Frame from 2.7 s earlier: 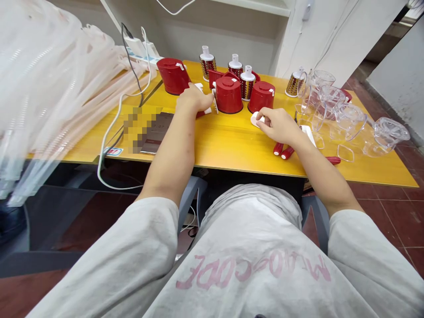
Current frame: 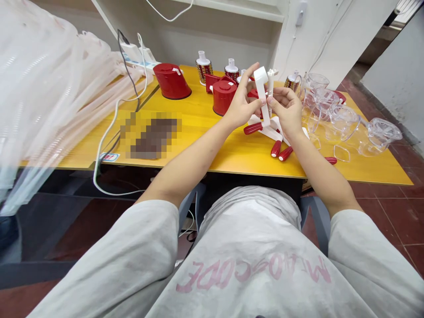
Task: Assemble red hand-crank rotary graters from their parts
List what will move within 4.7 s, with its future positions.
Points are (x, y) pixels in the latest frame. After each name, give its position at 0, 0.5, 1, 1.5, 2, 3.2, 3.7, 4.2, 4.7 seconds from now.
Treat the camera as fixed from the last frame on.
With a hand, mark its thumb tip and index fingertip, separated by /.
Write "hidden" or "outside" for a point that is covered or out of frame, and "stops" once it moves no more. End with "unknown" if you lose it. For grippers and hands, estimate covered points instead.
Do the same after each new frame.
white crank handle with red grip: (263, 97) (259, 97) (259, 98) (258, 99) (259, 100) (257, 100) stops
left hand: (270, 97)/(261, 61) (261, 86)/(262, 65) (258, 89)/(255, 73) (259, 87)/(256, 74) (260, 88)/(259, 74) (261, 90)/(258, 74) (259, 92)/(254, 77) unknown
right hand: (267, 100)/(269, 91) (265, 101)/(266, 91) (261, 105)/(260, 92) (258, 108)/(259, 93) (258, 106)/(260, 96) (256, 108)/(257, 96) (253, 108)/(253, 99) (251, 110)/(253, 96) (258, 97)/(258, 97)

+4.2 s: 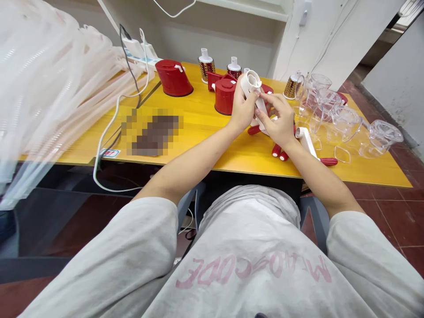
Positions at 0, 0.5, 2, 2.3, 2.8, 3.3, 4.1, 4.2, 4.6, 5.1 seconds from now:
white crank handle with red grip: (256, 99) (257, 99) (260, 97) (264, 94) (263, 95) (259, 95) (262, 95) stops
right hand: (254, 109)/(255, 96) (261, 96)/(260, 96) (258, 96)/(261, 107) (264, 88)/(264, 103) (260, 103)/(262, 102) (259, 111)/(258, 102) (260, 112)/(259, 101) (261, 113)/(259, 100) (259, 102)/(261, 99) (260, 107)/(263, 102)

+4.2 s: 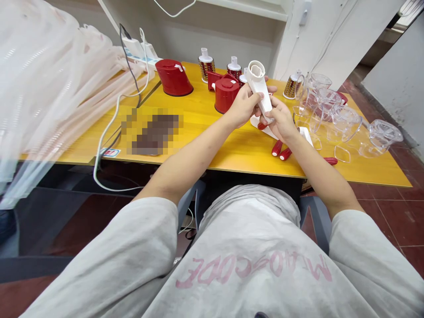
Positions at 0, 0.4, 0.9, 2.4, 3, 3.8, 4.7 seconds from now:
left hand: (267, 89)/(265, 73) (267, 95)/(270, 77) (269, 101)/(268, 72) (264, 87)/(265, 86) (272, 97)/(269, 93) (276, 89)/(265, 95) (268, 82)/(258, 83)
right hand: (261, 112)/(259, 99) (259, 102)/(262, 99) (260, 107)/(264, 101) (259, 99)/(251, 98) (265, 90)/(260, 108) (256, 101)/(251, 105) (260, 95)/(262, 96)

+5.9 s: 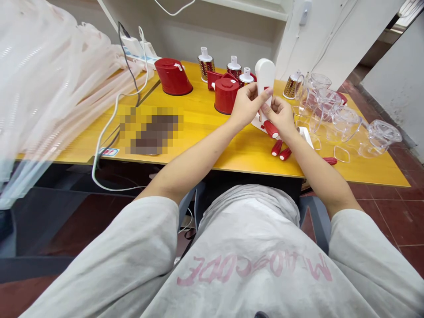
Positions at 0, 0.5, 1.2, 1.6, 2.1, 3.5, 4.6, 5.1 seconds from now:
white crank handle with red grip: (266, 94) (260, 99) (259, 97) (258, 94) (255, 103) (256, 103) (260, 99) (259, 93)
left hand: (277, 86)/(266, 95) (258, 82)/(266, 94) (275, 86)/(273, 96) (273, 82)/(272, 92) (265, 75)/(263, 80) (272, 86)/(265, 84) (274, 85)/(270, 88) (270, 75)/(260, 81)
right hand: (256, 96)/(265, 107) (264, 106)/(256, 119) (259, 99)/(258, 111) (258, 96)/(259, 108) (253, 90)/(255, 113) (250, 96)/(259, 112) (253, 91)/(255, 105) (255, 96)/(258, 102)

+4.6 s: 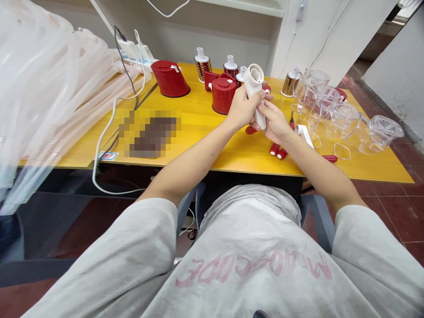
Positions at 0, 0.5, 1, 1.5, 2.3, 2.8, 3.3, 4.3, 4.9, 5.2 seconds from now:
white crank handle with red grip: (257, 98) (257, 92) (253, 114) (255, 126) (260, 125) stops
red grater base: (223, 95) (223, 95) (223, 95) (229, 96) (226, 100) (222, 103) (216, 104) (202, 94) stops
left hand: (271, 83)/(267, 86) (266, 73)/(257, 80) (240, 55)/(243, 68) (243, 81)/(229, 74) (239, 99)/(225, 80) (229, 106)/(222, 82) (219, 109)/(221, 86) (221, 105)/(221, 79) (240, 153)/(242, 141) (240, 152)/(242, 142)
right hand: (250, 89)/(253, 104) (252, 95)/(256, 101) (255, 125)/(253, 121) (259, 132)/(250, 118) (264, 129)/(254, 114) (263, 129)/(254, 114) (264, 128)/(254, 114) (267, 131)/(258, 127) (285, 155)/(293, 157) (283, 154)/(291, 155)

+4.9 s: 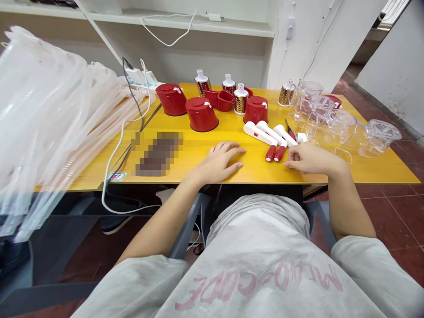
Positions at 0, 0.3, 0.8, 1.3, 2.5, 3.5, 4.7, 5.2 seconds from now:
red grater base: (201, 115) (201, 115) (201, 115) (201, 115) (232, 147) (235, 150) stops
clear plastic grater housing: (340, 128) (340, 128) (340, 128) (340, 128) (331, 118) (346, 79) (231, 103) (233, 107)
left hand: (242, 164)/(244, 152) (242, 164)/(243, 153) (242, 162)/(243, 151) (217, 96)/(203, 92) (240, 150)/(233, 130) (272, 168)/(261, 105) (220, 115)/(197, 61) (220, 133)/(204, 79)
right hand: (287, 163)/(294, 165) (284, 162)/(292, 163) (358, 122)/(362, 108) (334, 142)/(346, 109) (326, 131)/(332, 113) (351, 108)/(358, 95) (247, 136)/(250, 96) (244, 137)/(243, 100)

